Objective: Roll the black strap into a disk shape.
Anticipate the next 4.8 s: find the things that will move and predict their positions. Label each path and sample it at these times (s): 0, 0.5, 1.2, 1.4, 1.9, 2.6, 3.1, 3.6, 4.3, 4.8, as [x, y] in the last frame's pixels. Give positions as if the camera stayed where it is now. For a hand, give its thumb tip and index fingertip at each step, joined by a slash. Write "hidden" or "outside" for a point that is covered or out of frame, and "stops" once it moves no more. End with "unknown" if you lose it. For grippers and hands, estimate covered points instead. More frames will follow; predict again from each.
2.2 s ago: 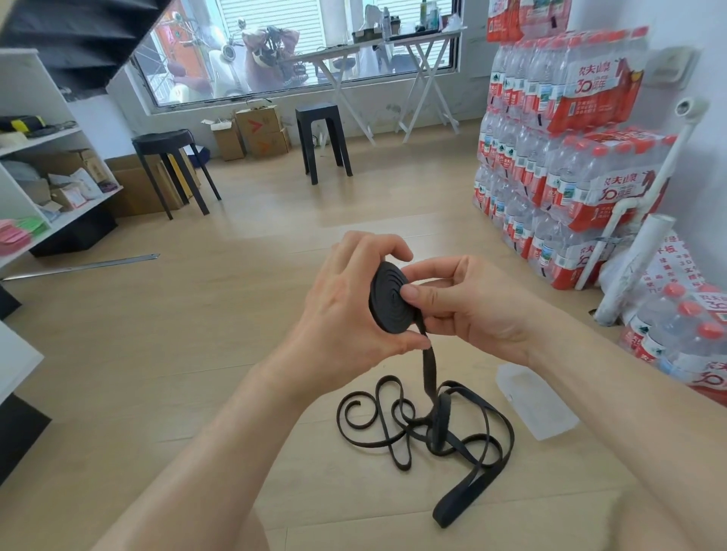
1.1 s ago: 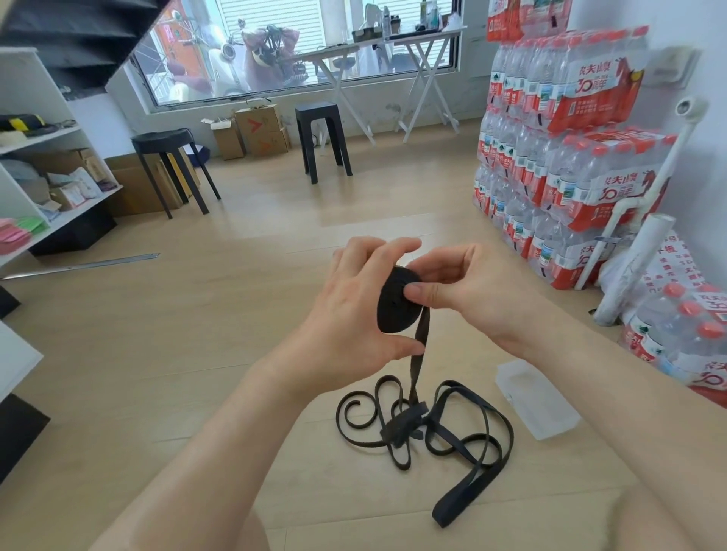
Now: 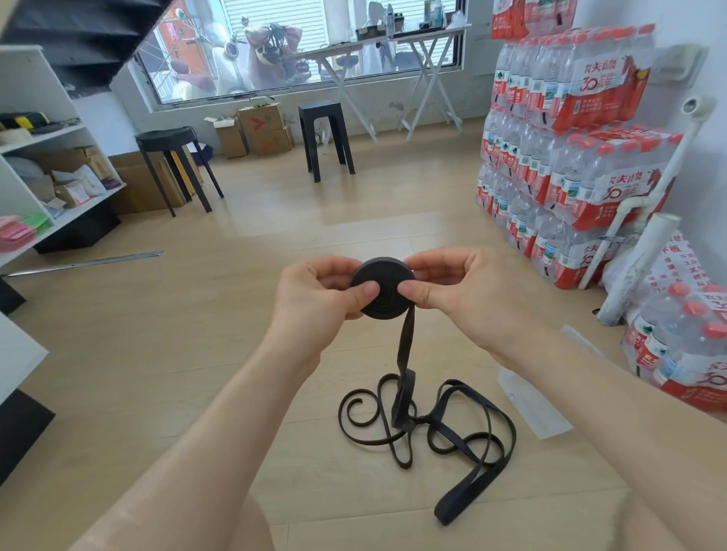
black strap with coiled end: [384, 289] [406, 314] [399, 301] [402, 313] [393, 293] [398, 293] [423, 295] [470, 350] [511, 310] [466, 336]
left hand: [378, 289]/[369, 271] [407, 351]/[427, 278] [413, 314]/[395, 276] [404, 317]/[422, 276] [392, 287]/[399, 264] [402, 293]/[405, 280] [427, 329]/[436, 332] [438, 321]/[444, 284] [409, 328]/[412, 289] [406, 295]/[402, 307]
right hand: [400, 285]/[399, 263] [421, 298]/[419, 285] [411, 298]/[401, 290] [405, 310]/[401, 298] [404, 284]/[399, 267] [419, 276]/[410, 288] [426, 305]/[413, 293] [457, 319]/[421, 292] [502, 279]/[487, 273] [445, 305]/[419, 296]

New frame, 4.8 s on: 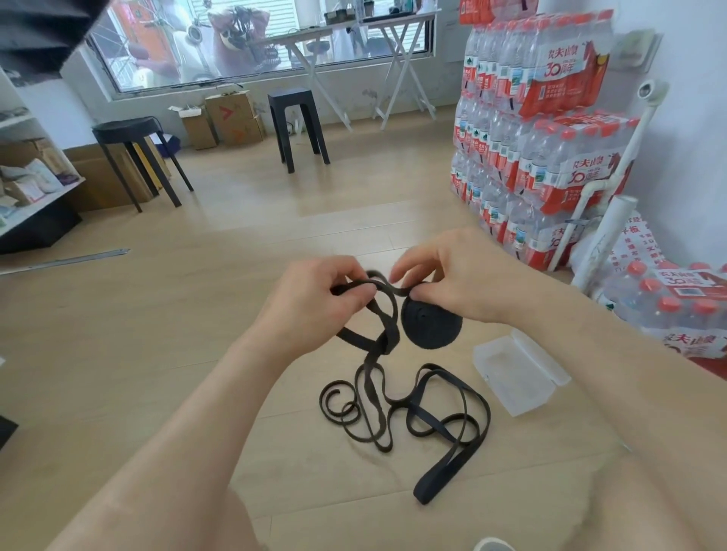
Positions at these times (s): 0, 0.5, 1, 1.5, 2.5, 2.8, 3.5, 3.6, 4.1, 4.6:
black strap with coiled end: [432, 319] [416, 335] [440, 276] [452, 277] [467, 290] [398, 352] [402, 285] [426, 264] [397, 373] [385, 373]
left hand: [371, 282]/[368, 294] [394, 271]/[392, 270] [365, 277]/[353, 284] [349, 322]/[376, 328] [371, 334]/[360, 328] [379, 305]/[371, 313] [366, 353]/[361, 349] [358, 367]/[347, 372] [346, 252]/[362, 283] [358, 279]/[371, 293]
right hand: [411, 290]/[384, 282] [401, 313]/[384, 301] [439, 260]/[428, 249] [451, 259]/[440, 251] [456, 267]/[451, 227] [376, 319]/[336, 279] [395, 254]/[387, 233] [423, 240]/[417, 211] [373, 346]/[355, 302] [362, 351]/[339, 319]

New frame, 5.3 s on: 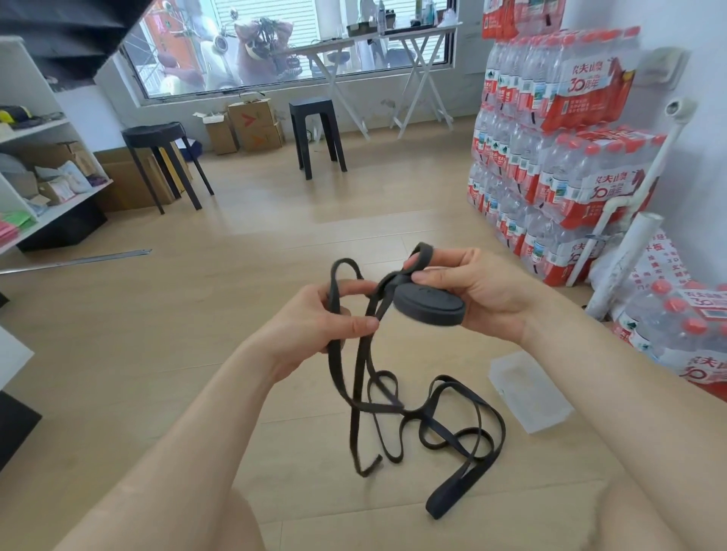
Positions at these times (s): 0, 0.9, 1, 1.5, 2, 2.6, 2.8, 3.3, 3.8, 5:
black strap with coiled end: [429, 303] [414, 362] [408, 359] [430, 312] [457, 264] [522, 345] [485, 345] [428, 316] [415, 320] [415, 292]
left hand: [378, 324]/[383, 296] [377, 284]/[389, 296] [374, 293]/[396, 289] [353, 285]/[336, 288] [409, 327]/[407, 343] [186, 243]/[187, 236] [234, 310]/[226, 308] [419, 315]/[394, 298] [406, 310]/[393, 300] [392, 290]/[381, 278]
right hand: [415, 281]/[401, 269] [387, 343]/[368, 328] [382, 339]/[373, 322] [418, 288]/[406, 279] [448, 245]/[435, 242] [502, 316]/[493, 321] [463, 318]/[455, 316] [413, 284]/[414, 262] [420, 310]/[411, 286] [428, 286]/[414, 259]

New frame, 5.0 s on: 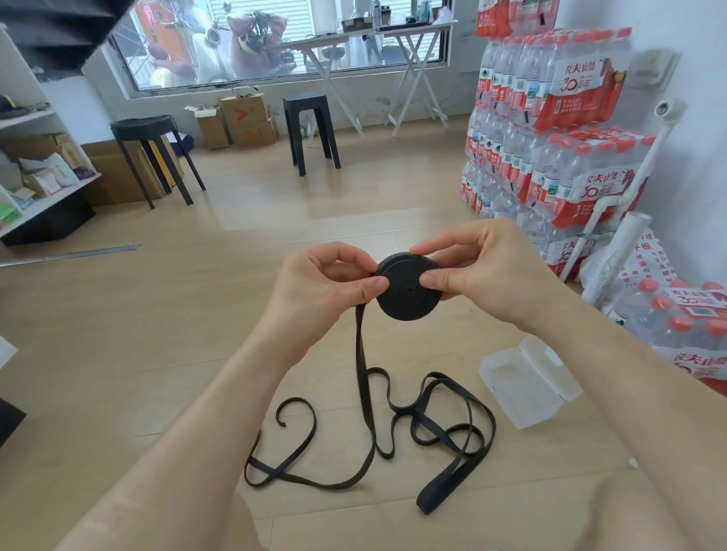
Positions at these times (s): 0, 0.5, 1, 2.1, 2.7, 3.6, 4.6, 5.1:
black strap with coiled end: [408, 286] [406, 263] [392, 284] [389, 307] [390, 274] [390, 314] [390, 305] [399, 302]
left hand: [385, 285]/[374, 273] [386, 270]/[372, 255] [369, 280]/[373, 260] [373, 293]/[369, 285] [364, 267]/[352, 260] [372, 303]/[394, 288] [359, 304]/[365, 294] [381, 306]/[367, 291]
right hand: [421, 281]/[407, 253] [422, 260]/[419, 231] [405, 279]/[425, 273] [396, 305]/[385, 281] [401, 280]/[396, 261] [393, 305]/[381, 287] [397, 301]/[389, 285] [411, 291]/[407, 283]

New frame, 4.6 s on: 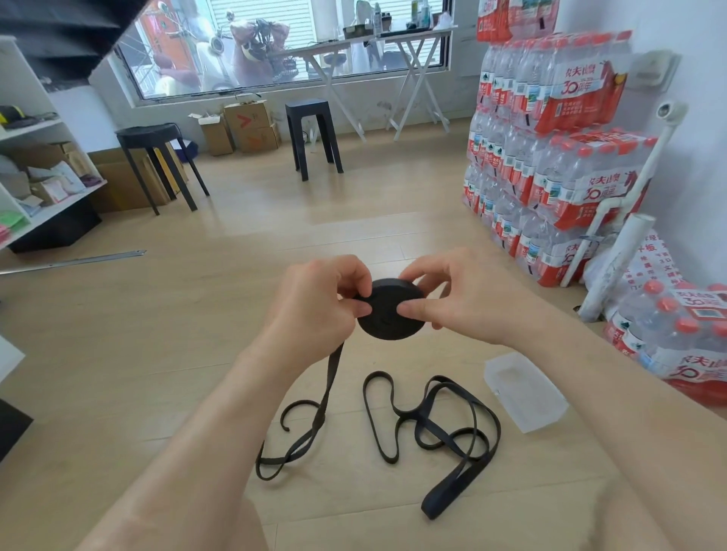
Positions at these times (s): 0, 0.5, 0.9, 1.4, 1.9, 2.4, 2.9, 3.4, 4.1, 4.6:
black strap with coiled end: [392, 309] [401, 306] [402, 292] [394, 277] [385, 289] [388, 312] [394, 292] [394, 279] [389, 323] [398, 300]
left hand: [361, 308]/[367, 298] [383, 310]/[369, 295] [375, 293]/[367, 282] [369, 275]/[353, 271] [366, 289]/[362, 264] [379, 300]/[380, 281] [369, 289]/[361, 276] [371, 282]/[357, 272] [370, 308]/[406, 287] [368, 292]/[385, 275]
right hand: [399, 305]/[391, 289] [413, 295]/[409, 287] [417, 281]/[414, 273] [416, 272]/[410, 266] [407, 292]/[405, 277] [396, 297]/[386, 287] [413, 283]/[404, 274] [417, 279]/[408, 269] [392, 306]/[383, 296] [416, 287]/[414, 280]

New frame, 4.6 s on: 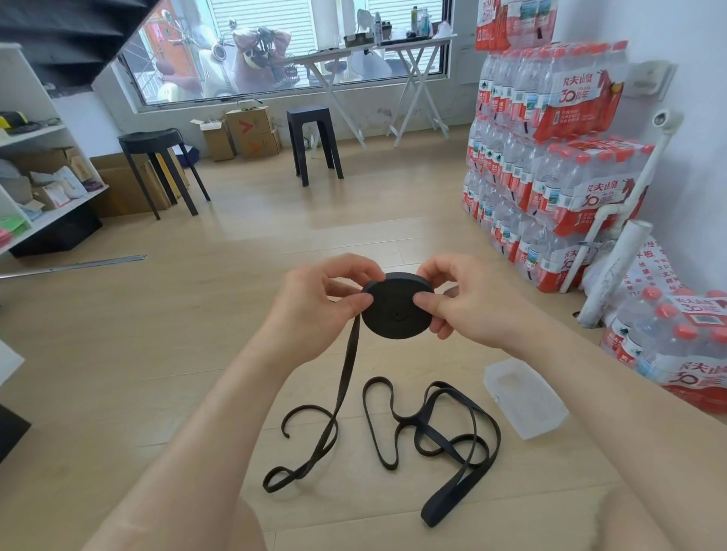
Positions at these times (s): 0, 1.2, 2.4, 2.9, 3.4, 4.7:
black strap with coiled end: [398, 306] [393, 272] [398, 294] [405, 296] [399, 339] [412, 321]
left hand: [368, 298]/[385, 281] [368, 283]/[365, 248] [365, 289]/[362, 277] [379, 298]/[364, 285] [370, 332]/[376, 316] [386, 331]/[377, 303]
right hand: [415, 293]/[414, 286] [413, 289]/[406, 280] [415, 290]/[413, 273] [422, 300]/[420, 285] [396, 321]/[391, 300] [433, 312]/[425, 313]

